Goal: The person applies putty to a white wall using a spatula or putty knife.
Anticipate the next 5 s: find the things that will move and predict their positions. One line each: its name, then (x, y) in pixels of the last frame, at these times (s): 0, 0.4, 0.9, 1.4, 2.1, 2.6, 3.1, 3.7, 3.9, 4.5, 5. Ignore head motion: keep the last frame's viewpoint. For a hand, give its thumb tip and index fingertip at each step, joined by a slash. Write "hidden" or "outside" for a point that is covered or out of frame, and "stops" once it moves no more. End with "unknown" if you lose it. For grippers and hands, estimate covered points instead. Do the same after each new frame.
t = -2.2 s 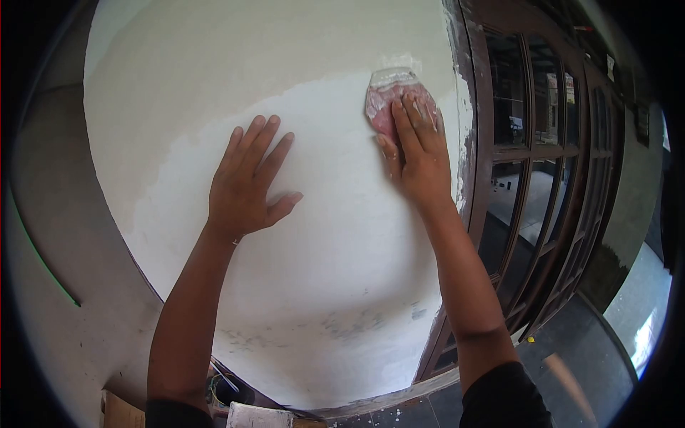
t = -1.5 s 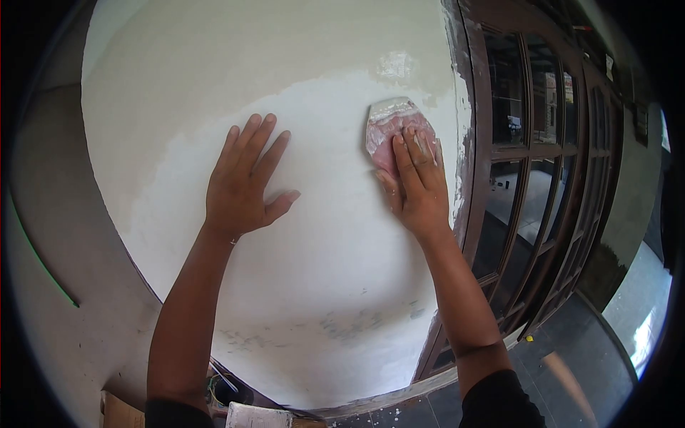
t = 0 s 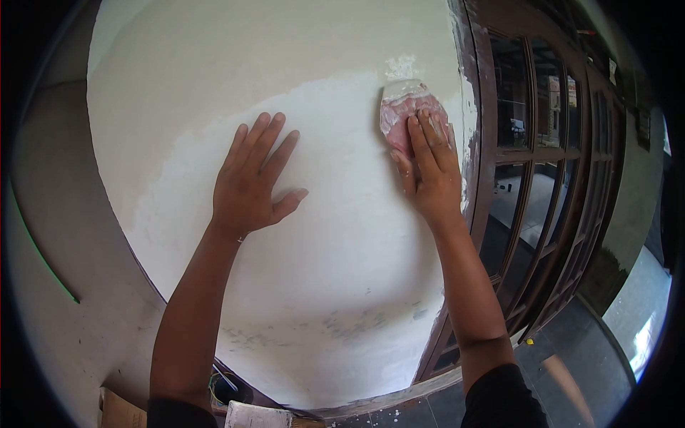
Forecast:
red plastic putty spreader: (412, 117) (412, 145) (428, 84) (428, 82) (455, 116) (455, 101) (433, 88) (431, 91) (456, 124) (449, 95) (446, 105)
right hand: (394, 151)/(410, 115) (398, 178)/(410, 147) (446, 89)/(448, 84) (448, 90)/(454, 88) (463, 112)/(468, 115) (473, 107)/(476, 108) (451, 93)/(460, 93) (455, 99)/(462, 99) (470, 125)/(476, 126) (467, 102)/(473, 105) (464, 112)/(468, 113)

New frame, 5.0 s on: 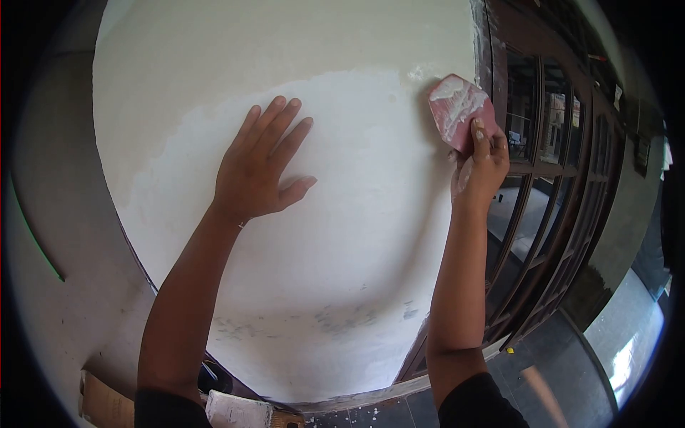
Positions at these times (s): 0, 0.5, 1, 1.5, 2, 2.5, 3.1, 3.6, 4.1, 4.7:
red plastic putty spreader: (461, 111) (466, 141) (352, 335) (260, 422) outside outside outside outside outside outside
right hand: (477, 121)/(481, 122) (480, 151)/(484, 152) (359, 340)/(364, 328) (265, 423)/(266, 413) outside outside outside stops

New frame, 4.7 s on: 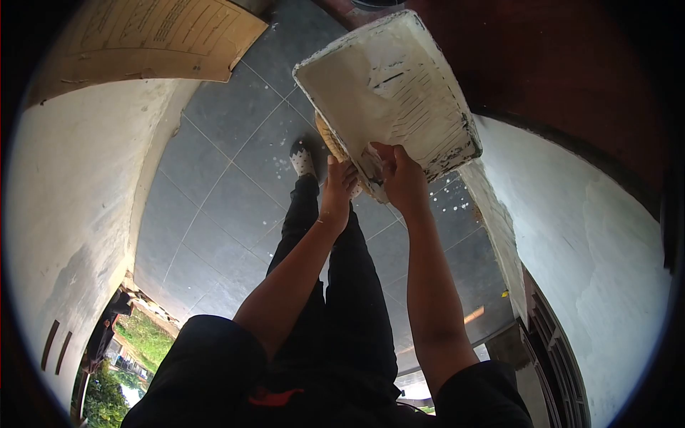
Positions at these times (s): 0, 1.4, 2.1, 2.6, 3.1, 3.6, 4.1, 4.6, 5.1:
red plastic putty spreader: (379, 163) (380, 164) (380, 165) (385, 169) (378, 166) (386, 169) (447, 217) hidden hidden
white rectangular putty tray: (390, 103) (387, 105) (386, 105) (384, 107) (385, 109) (385, 110) (430, 115) stops
left hand: (327, 156)/(353, 160) (324, 156)/(351, 162) (322, 158)/(354, 166) (322, 163)/(356, 173) (317, 156)/(353, 169) (317, 158)/(351, 170) (282, 192)/(324, 196) outside/(477, 142) unknown
right hand: (393, 160)/(395, 155) (390, 161)/(392, 153) (393, 170)/(391, 152) (394, 171)/(389, 156) (390, 169)/(392, 158) (393, 169)/(390, 151) (462, 231)/(453, 197) unknown

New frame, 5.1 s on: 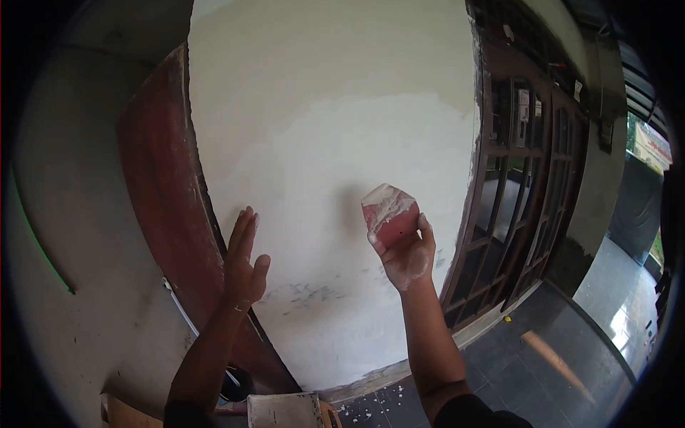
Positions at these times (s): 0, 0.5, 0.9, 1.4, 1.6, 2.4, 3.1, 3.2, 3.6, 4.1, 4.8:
red plastic putty spreader: (390, 214) (436, 118) (425, 115) (428, 111) (431, 129) (425, 128) (436, 118) (435, 130) (436, 130) (451, 114) (447, 118)
left hand: (271, 254)/(255, 216) (357, 168)/(361, 127) (353, 167)/(355, 128) (355, 165)/(354, 127) unknown
right hand: (422, 214)/(398, 204) (428, 131)/(442, 114) (411, 132)/(424, 114) (414, 130)/(426, 111) (417, 145)/(429, 126) (412, 144)/(422, 124) (422, 136)/(435, 118) (422, 142)/(434, 124) (422, 147)/(434, 128) (460, 115)/(459, 116) (457, 119)/(460, 120)

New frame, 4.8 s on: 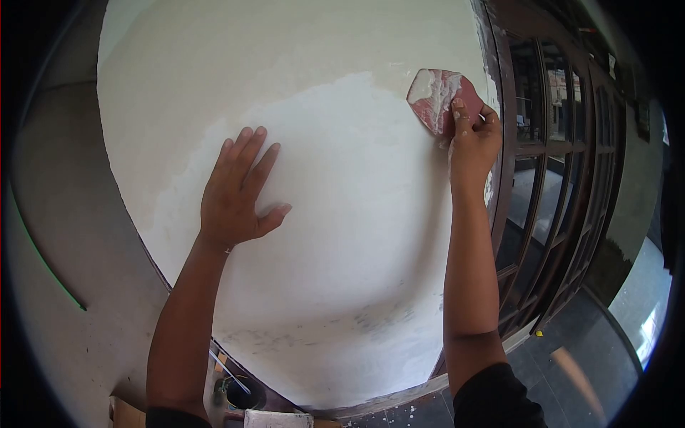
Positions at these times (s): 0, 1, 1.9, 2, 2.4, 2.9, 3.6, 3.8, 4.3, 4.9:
red plastic putty spreader: (443, 102) (407, 103) (432, 85) (430, 87) (421, 86) (447, 104) (433, 107) (456, 111) (430, 93) (458, 113)
right hand: (460, 102)/(467, 104) (411, 137)/(415, 102) (447, 91)/(458, 88) (442, 91)/(456, 91) (437, 92)/(450, 90) (457, 110)/(467, 108) (449, 111)/(461, 109) (465, 116)/(472, 112) (448, 100)/(458, 97) (466, 112)/(476, 114)

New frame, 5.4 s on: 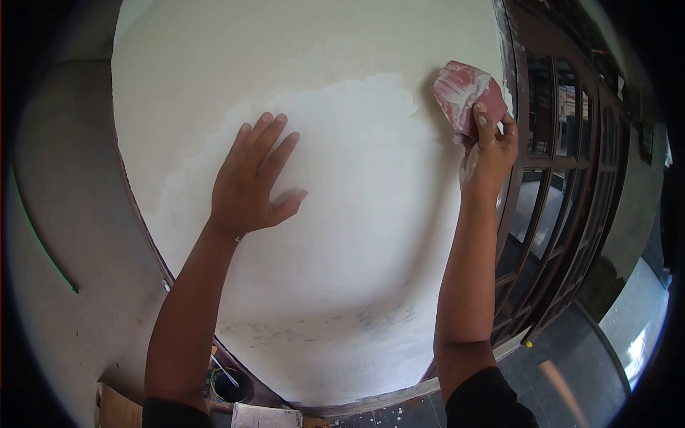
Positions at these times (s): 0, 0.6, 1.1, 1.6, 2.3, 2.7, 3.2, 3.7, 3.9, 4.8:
red plastic putty spreader: (468, 98) (454, 105) (476, 131) (477, 120) (471, 113) (469, 116) (469, 116) (458, 105) (465, 120) (454, 106)
right hand: (480, 107)/(491, 108) (462, 109)/(475, 109) (482, 132)/(493, 133) (487, 126)/(497, 128) (485, 121)/(496, 122) (483, 120)/(494, 122) (478, 119)/(489, 120) (473, 114)/(483, 115) (474, 122)/(484, 125) (463, 110)/(474, 112)

